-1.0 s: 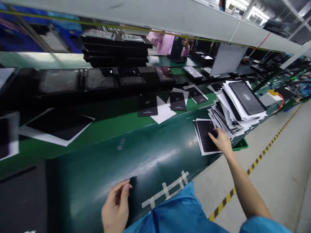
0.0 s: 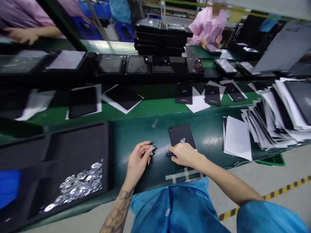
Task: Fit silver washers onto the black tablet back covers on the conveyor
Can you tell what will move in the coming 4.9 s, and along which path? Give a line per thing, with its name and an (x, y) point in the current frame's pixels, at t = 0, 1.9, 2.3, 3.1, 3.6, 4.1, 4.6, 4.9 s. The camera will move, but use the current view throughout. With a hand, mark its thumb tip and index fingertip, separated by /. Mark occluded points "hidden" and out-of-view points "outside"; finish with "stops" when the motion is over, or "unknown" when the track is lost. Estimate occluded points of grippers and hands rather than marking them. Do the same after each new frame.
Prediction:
black tablet back cover: (182, 140) (182, 145) (182, 145) (182, 145) (182, 145) (179, 147) (180, 95) (177, 98)
white protective sheet: (238, 138) (181, 91) (167, 99) (161, 100) stops
black pen-shaped pressing tool: (170, 155) (205, 86) (181, 91) (171, 120) (169, 119) (205, 147) (200, 95) (195, 89)
silver washer: hidden hidden hidden hidden (126, 154) (136, 160) (144, 165) (146, 160)
left hand: (153, 148)/(150, 145) (173, 128)/(169, 125) (173, 123)/(171, 122) (95, 169)/(96, 170) (123, 157)/(122, 157) (179, 157)/(181, 154) (143, 168)/(146, 166) (145, 169)/(149, 165)
right hand: (175, 155)/(172, 153) (196, 85)/(197, 85) (175, 94)/(178, 98) (162, 115)/(172, 126) (161, 114)/(169, 126) (193, 146)/(195, 141) (190, 97)/(194, 94) (168, 94)/(172, 90)

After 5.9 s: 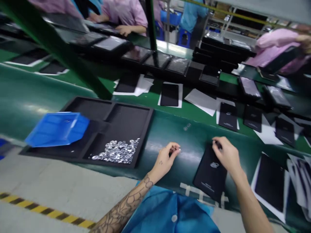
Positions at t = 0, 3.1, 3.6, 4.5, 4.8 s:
black tablet back cover: (212, 171) (211, 168) (211, 168) (220, 148) (227, 111)
black pen-shaped pressing tool: (218, 145) (225, 145) (224, 143) (240, 166) (242, 119)
silver washer: hidden hidden hidden (198, 159) (184, 164)
left hand: (179, 152)/(179, 151) (130, 144)/(127, 142) (129, 141)/(125, 140) (198, 158)/(196, 157) (183, 162)/(183, 164)
right hand: (213, 147)/(211, 144) (216, 135)/(218, 150) (219, 135)/(218, 149) (229, 154)/(229, 147) (232, 117)/(236, 114)

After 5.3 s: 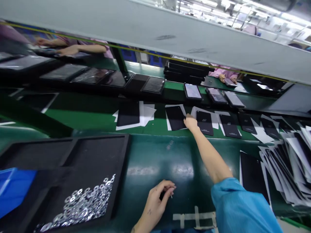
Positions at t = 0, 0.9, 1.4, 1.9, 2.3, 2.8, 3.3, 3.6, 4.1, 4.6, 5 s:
black tablet back cover: (176, 118) (190, 173) (189, 171) (188, 171) (188, 170) (188, 170) (186, 171) stops
black pen-shaped pressing tool: (204, 139) (169, 181) (167, 182) (167, 183) (167, 183) (168, 182) (169, 181) (169, 183) (191, 162) (177, 144) (176, 149)
silver washer: (173, 190) (172, 154) (171, 154) (171, 154) (171, 155) hidden hidden hidden hidden hidden hidden
left hand: (172, 188)/(174, 189) (173, 153)/(171, 154) (173, 155)/(169, 155) (172, 154)/(174, 146) (173, 156)/(171, 155) (176, 154)/(177, 147) (171, 155)/(172, 153) (171, 154)/(176, 147) (171, 154)/(171, 145) (110, 182)/(110, 173) (107, 182)/(106, 185)
right hand: (184, 119)/(185, 117) (170, 184)/(170, 175) (170, 185)/(169, 178) (170, 182)/(169, 179) (170, 185)/(168, 180) (169, 182)/(170, 181) (170, 181)/(171, 181) (170, 183)/(171, 183) (176, 160)/(184, 171) (169, 140)/(177, 151) (165, 146)/(174, 154)

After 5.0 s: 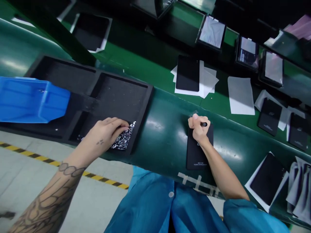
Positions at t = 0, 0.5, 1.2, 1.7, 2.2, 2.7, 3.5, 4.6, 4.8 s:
black tablet back cover: (199, 147) (199, 147) (201, 150) (252, 109) (264, 118) stops
black tablet back cover: (188, 73) (188, 73) (188, 73) (188, 73) (188, 73) (227, 85) (196, 153) stops
black pen-shaped pressing tool: (203, 124) (203, 125) (228, 159) (264, 130) (225, 90) (247, 82) (224, 144) (209, 126) (208, 123)
silver washer: hidden hidden hidden (178, 148) (177, 150) (175, 146) (189, 129) hidden hidden
left hand: (128, 127)/(127, 128) (184, 153)/(185, 155) (194, 174)/(201, 170) (177, 150)/(179, 148) (174, 152)/(179, 152) (172, 150)/(176, 148) (191, 130)/(188, 130) (188, 122)/(187, 119) (161, 114)/(158, 113)
right hand: (194, 116)/(197, 128) (194, 115)/(196, 127) (218, 153)/(217, 148) (254, 117)/(255, 116) (221, 93)/(224, 91) (240, 88)/(240, 84) (224, 134)/(218, 132) (201, 121)/(201, 133) (198, 118)/(200, 131)

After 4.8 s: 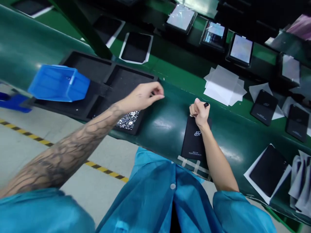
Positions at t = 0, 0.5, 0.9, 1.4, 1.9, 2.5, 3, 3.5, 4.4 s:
black tablet back cover: (196, 138) (196, 138) (196, 138) (196, 138) (197, 139) (242, 100) (248, 94) stops
black tablet back cover: (268, 170) (268, 170) (268, 170) (268, 170) (268, 170) (268, 170) (268, 172) (251, 156) (208, 137)
white protective sheet: (259, 190) (259, 190) (259, 190) (259, 190) (259, 190) (259, 190) (255, 189) (241, 176) (220, 143)
black pen-shaped pressing tool: (206, 106) (196, 109) (196, 110) (195, 111) (216, 144) (256, 117) (290, 187) (269, 174) (188, 144)
silver washer: hidden hidden hidden (127, 109) (184, 139) (190, 140) (190, 144) (191, 144) (186, 131)
left hand: (164, 98)/(162, 98) (134, 114)/(134, 116) (136, 111)/(137, 113) (131, 108)/(130, 109) (189, 150)/(189, 153) (188, 139)/(188, 140) (188, 142)/(188, 141) (190, 142)/(190, 141) (186, 131)/(188, 131)
right hand: (196, 99)/(199, 115) (200, 103)/(198, 117) (199, 104)/(197, 118) (196, 106)/(195, 118) (210, 140)/(213, 135) (249, 104)/(249, 101) (274, 173)/(280, 175) (263, 173)/(267, 165) (194, 148)/(194, 138)

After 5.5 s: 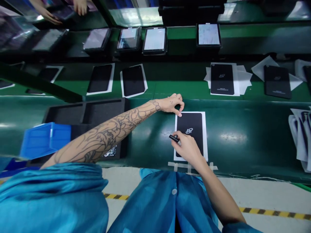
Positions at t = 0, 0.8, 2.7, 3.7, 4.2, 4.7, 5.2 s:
black tablet back cover: (190, 134) (190, 134) (190, 134) (190, 134) (203, 102) (208, 81) (208, 81)
black tablet back cover: (133, 80) (133, 80) (139, 75) (153, 130) (171, 135) (193, 135) (191, 137)
white protective sheet: (205, 137) (205, 137) (205, 137) (205, 137) (204, 119) (213, 98) (213, 98)
black pen-shaped pressing tool: (174, 138) (177, 137) (177, 109) (191, 118) (207, 109) (217, 103) (200, 128)
silver washer: (180, 115) (181, 115) hidden (166, 116) (192, 86) (196, 67) (196, 67)
left hand: (184, 117)/(180, 112) (184, 116)/(181, 109) (129, 70)/(131, 76) (151, 148)/(149, 135) (164, 154)/(166, 140) (118, 138)/(120, 129) (113, 132)/(116, 133)
right hand: (173, 141)/(171, 138) (173, 138)/(173, 140) (165, 103)/(179, 116) (174, 118)/(178, 126) (202, 123)/(196, 115) (209, 104)/(211, 102) (197, 127)/(200, 118)

